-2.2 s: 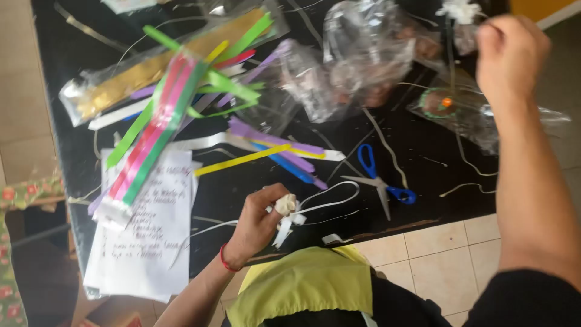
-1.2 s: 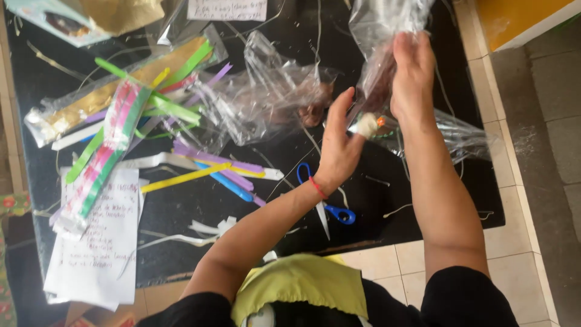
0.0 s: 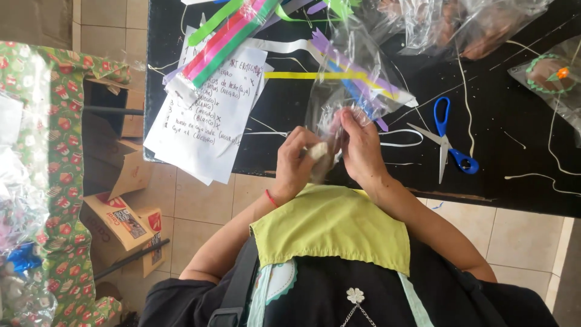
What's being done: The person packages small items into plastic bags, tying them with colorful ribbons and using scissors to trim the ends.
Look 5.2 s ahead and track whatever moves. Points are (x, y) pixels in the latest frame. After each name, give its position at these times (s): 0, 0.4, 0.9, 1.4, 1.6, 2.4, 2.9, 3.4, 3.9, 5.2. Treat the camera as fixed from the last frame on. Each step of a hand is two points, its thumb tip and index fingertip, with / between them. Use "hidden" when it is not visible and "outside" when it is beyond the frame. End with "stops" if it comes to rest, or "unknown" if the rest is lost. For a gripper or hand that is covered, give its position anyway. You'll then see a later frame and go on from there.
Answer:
clear plastic bag with brown chocolate: (336, 104) (317, 113) (307, 115) (311, 124) (304, 124) (301, 126) (300, 132) (305, 131) (295, 125) (280, 131)
left hand: (324, 146)/(322, 146) (313, 161)/(307, 129) (290, 129)/(285, 134) (295, 159)/(292, 125) (296, 143)/(293, 141) (289, 147)/(288, 145) (289, 151)/(288, 153) (294, 151)/(296, 145) (292, 149)/(291, 149) (288, 149)/(288, 147)
right hand: (344, 112)/(340, 120) (335, 112)/(327, 119) (320, 109)/(314, 128) (331, 101)/(323, 121) (318, 106)/(311, 127) (303, 137)/(300, 139) (300, 143)/(299, 147) (309, 140)/(311, 138) (297, 137)/(311, 147) (285, 140)/(285, 136)

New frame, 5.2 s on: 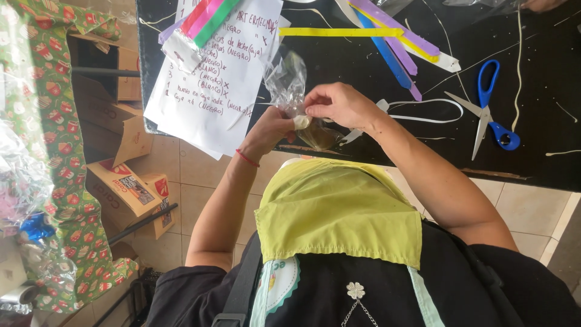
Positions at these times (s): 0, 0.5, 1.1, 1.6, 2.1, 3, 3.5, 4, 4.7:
clear plastic bag with brown chocolate: (298, 102) (301, 102) (305, 100) (308, 97) (305, 92) (305, 102) (296, 96) (319, 73) (325, 93)
white ribbon pull bow: (379, 111) (379, 111) (379, 111) (379, 111) (379, 111) (379, 111) (414, 141) (297, 114) (334, 132)
left hand: (305, 123)/(305, 120) (309, 128)/(309, 119) (303, 123)/(304, 119) (305, 120)/(306, 120) (306, 119)/(307, 119) (311, 106)/(303, 107) (293, 98)/(303, 102) (297, 105)/(284, 92) (311, 103)/(315, 112)
right hand: (305, 113)/(304, 108) (306, 116)/(309, 116) (318, 102)/(316, 107) (312, 101)/(318, 101) (315, 103)/(315, 104) (378, 142)/(401, 119) (441, 150)/(428, 153) (310, 119)/(303, 128) (333, 124)/(350, 133)

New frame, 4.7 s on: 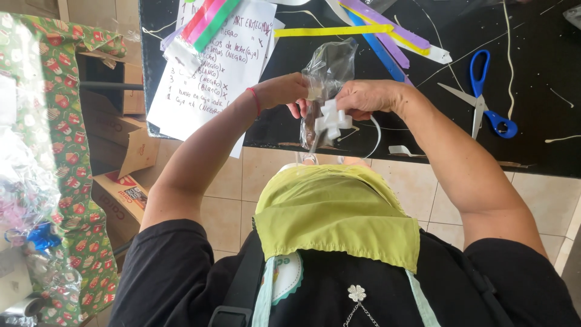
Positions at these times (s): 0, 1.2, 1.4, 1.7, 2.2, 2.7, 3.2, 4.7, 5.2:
clear plastic bag with brown chocolate: (323, 86) (322, 88) (321, 93) (319, 92) (357, 104) (382, 113) (340, 91) (324, 93) (323, 88)
white ribbon pull bow: (332, 119) (316, 104) (319, 107) (315, 114) (341, 127) (354, 133) (316, 114) (309, 121) (311, 118)
left hand: (310, 97)/(315, 106) (316, 98)/(326, 104) (316, 102)/(325, 107) (317, 111)/(324, 115) (335, 122)/(341, 125) (358, 128)/(356, 133) (333, 111)/(337, 118) (324, 116)/(326, 122) (320, 111)/(322, 117)
right hand: (332, 115)/(349, 122) (324, 100)/(332, 112) (331, 103)/(339, 113) (336, 97)/(337, 101) (331, 104)/(316, 99) (310, 105)/(300, 103) (340, 104)/(333, 107) (343, 103)/(334, 94) (333, 107)/(335, 114)

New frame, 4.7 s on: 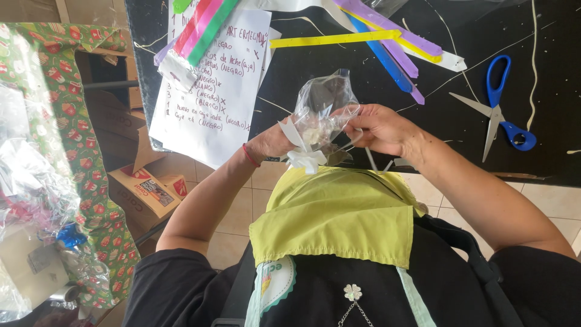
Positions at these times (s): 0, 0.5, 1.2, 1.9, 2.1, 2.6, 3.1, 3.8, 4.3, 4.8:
clear plastic bag with brown chocolate: (323, 116) (322, 111) (329, 111) (332, 108) (333, 109) (331, 108) (333, 105) (338, 104) stops
white ribbon pull bow: (306, 157) (308, 153) (314, 157) (314, 157) (314, 156) (313, 150) (313, 145) (315, 148) (313, 141) (320, 134)
left hand: (323, 142)/(326, 146) (320, 136)/(322, 140) (326, 128)/(329, 131) (326, 124)/(327, 122) (325, 124)/(325, 123) (318, 122)/(318, 124) (322, 119)/(324, 122) (318, 119)/(322, 120) (323, 116)/(331, 119) (320, 119)/(319, 125)
right hand: (345, 122)/(335, 112) (334, 126)/(337, 132) (337, 113)/(350, 121) (337, 116)/(352, 118) (340, 116)/(353, 116) (346, 113)/(353, 114) (344, 112)/(354, 111) (346, 107)/(356, 109) (367, 114)/(370, 104) (375, 112)/(382, 99)

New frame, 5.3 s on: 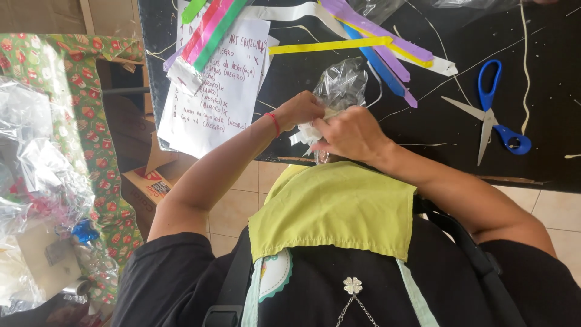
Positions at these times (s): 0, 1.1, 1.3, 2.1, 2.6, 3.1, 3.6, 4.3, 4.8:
clear plastic bag with brown chocolate: (338, 95) (330, 100) (328, 102) (321, 102) (315, 102) (317, 103) (325, 100) (323, 101) (328, 105)
white ribbon pull bow: (308, 134) (325, 119) (324, 119) (323, 116) (320, 127) (318, 117) (324, 108) (324, 119) (329, 134)
left hand: (321, 114)/(319, 118) (315, 105)/(312, 100) (289, 110)/(292, 112) (248, 127)/(252, 129) (252, 112)/(252, 121) (239, 70)/(240, 83) (317, 117)/(312, 119) (314, 117)/(327, 128) (315, 126)/(323, 124)
right hand: (317, 141)/(323, 127) (338, 110)/(347, 123) (337, 109)/(347, 123) (356, 109)/(373, 121) (361, 88)/(374, 114) (362, 108)/(385, 128) (334, 111)/(345, 117) (331, 129)/(334, 118) (346, 146)/(344, 134)

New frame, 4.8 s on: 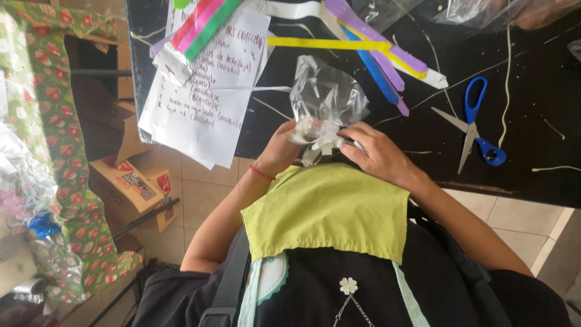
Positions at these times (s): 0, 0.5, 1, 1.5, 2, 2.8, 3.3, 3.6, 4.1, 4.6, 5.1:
clear plastic bag with brown chocolate: (325, 109) (313, 154) (318, 170) (314, 172) (313, 173) (311, 168) (294, 162) (301, 147) (321, 128) (298, 108) (321, 97)
white ribbon pull bow: (324, 138) (313, 154) (342, 142) (322, 157) (320, 162) (317, 167) (313, 183) (297, 170) (329, 144) (291, 130) (320, 112)
blue-handled scissors: (471, 130) (471, 130) (471, 130) (471, 130) (471, 130) (471, 130) (471, 130) (471, 130) (471, 130) (471, 130) (450, 146)
left hand: (311, 129)/(319, 128) (325, 146)/(332, 145) (339, 152)/(332, 150) (311, 152)/(319, 145) (323, 164)/(322, 144) (237, 133)/(232, 154) (265, 172)/(241, 140) (308, 196)/(309, 137) (334, 164)/(334, 145) (302, 136)/(312, 128) (327, 115)/(334, 115)
right hand: (341, 151)/(338, 139) (354, 139)/(355, 133) (348, 118)/(348, 120) (320, 151)/(321, 132) (327, 148)/(325, 150) (338, 161)/(354, 174) (333, 176)/(359, 196) (324, 175)/(347, 201) (332, 147)/(333, 137) unknown

